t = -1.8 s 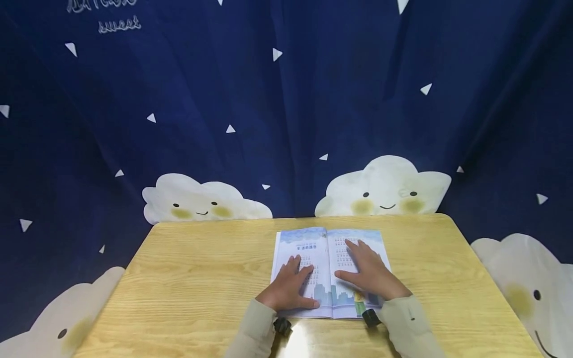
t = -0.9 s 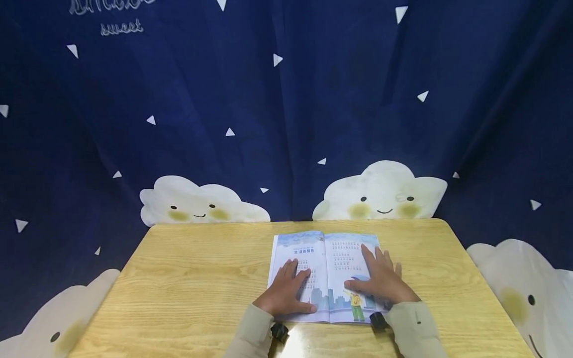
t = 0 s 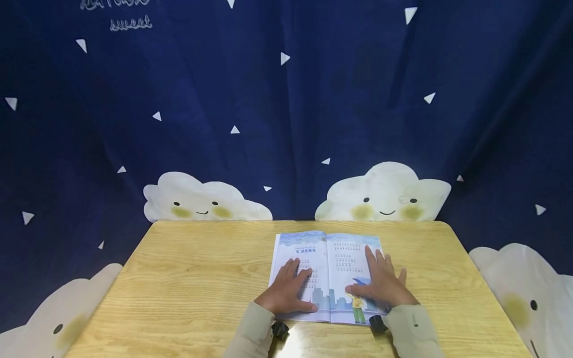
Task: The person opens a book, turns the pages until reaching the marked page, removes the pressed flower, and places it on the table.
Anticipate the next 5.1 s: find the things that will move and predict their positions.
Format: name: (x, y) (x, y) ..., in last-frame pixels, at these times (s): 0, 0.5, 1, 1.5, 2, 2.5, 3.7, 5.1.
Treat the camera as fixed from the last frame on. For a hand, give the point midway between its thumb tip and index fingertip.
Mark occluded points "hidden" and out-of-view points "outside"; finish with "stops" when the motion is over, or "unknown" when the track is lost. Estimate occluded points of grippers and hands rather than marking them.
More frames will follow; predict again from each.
right hand: (359, 268) (359, 268) (359, 267) (358, 264) (357, 257) (363, 247) (386, 241) (339, 268)

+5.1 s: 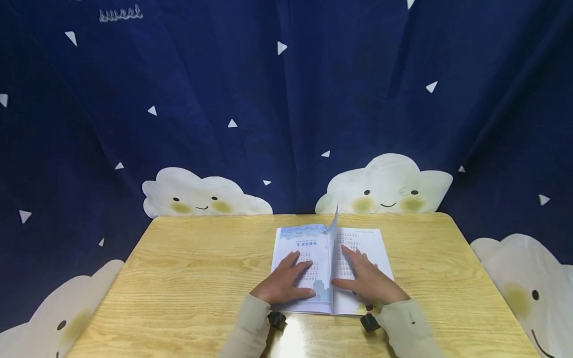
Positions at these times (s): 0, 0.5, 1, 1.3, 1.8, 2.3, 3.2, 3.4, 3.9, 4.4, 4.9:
left hand: (315, 276) (293, 242) (287, 237) (283, 234) (282, 233) (303, 249) (317, 272) (320, 276) stops
right hand: (340, 262) (333, 265) (329, 271) (326, 272) unknown

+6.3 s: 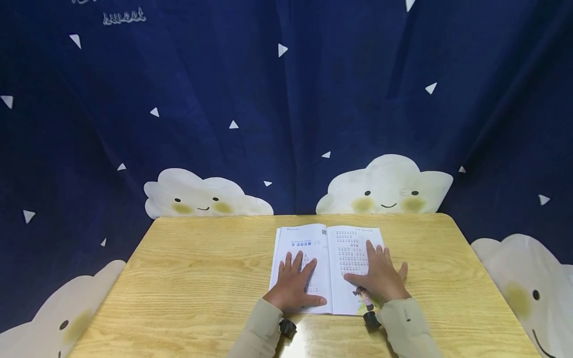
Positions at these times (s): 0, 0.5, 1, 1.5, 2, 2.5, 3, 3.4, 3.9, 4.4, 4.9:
right hand: (359, 259) (359, 259) (359, 258) (362, 246) (365, 238) (371, 234) (374, 231) (355, 242) (334, 260) (329, 264) (328, 268)

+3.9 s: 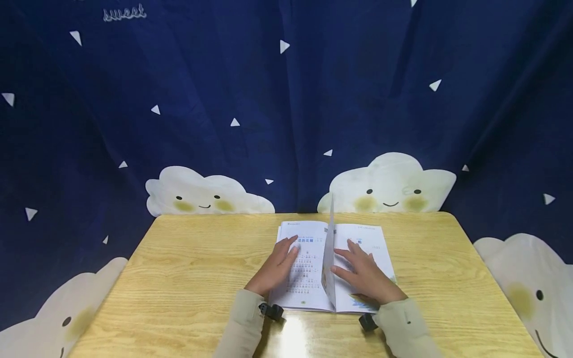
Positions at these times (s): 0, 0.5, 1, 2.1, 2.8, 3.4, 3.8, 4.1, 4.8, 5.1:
left hand: (300, 242) (289, 235) (288, 233) (308, 252) (320, 278) stops
right hand: (336, 259) (331, 263) (329, 266) (325, 268) (325, 268) (326, 268) (337, 257) (359, 253) (366, 258) (366, 257)

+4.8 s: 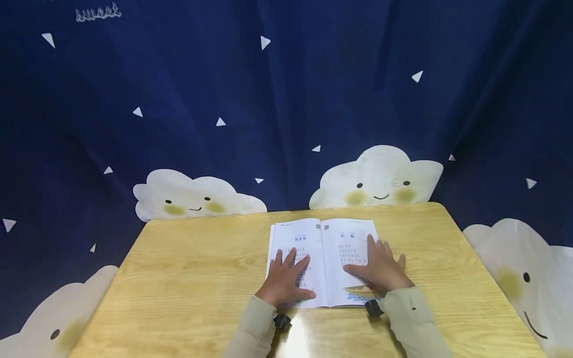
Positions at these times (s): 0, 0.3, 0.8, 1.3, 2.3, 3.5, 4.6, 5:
right hand: (359, 252) (358, 251) (360, 252) (360, 252) (359, 252) (358, 249) (364, 237) (366, 229)

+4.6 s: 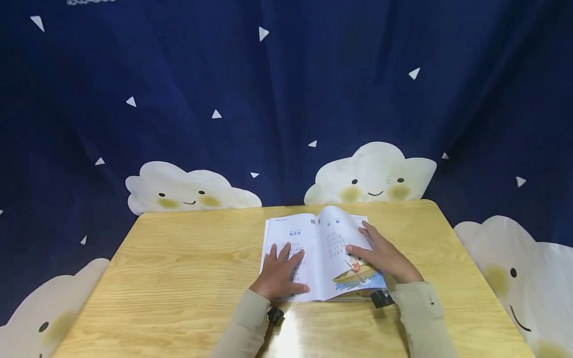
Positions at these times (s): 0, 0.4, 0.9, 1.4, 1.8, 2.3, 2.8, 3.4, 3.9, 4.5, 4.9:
left hand: (307, 270) (308, 270) (308, 270) (308, 270) (309, 270) (307, 265) (277, 229) (268, 226) (269, 224) (307, 268) (307, 271)
right hand: (359, 233) (360, 225) (361, 226) (365, 220) (351, 229) (334, 244) (321, 252) (314, 260) (309, 262) (310, 262) (314, 256)

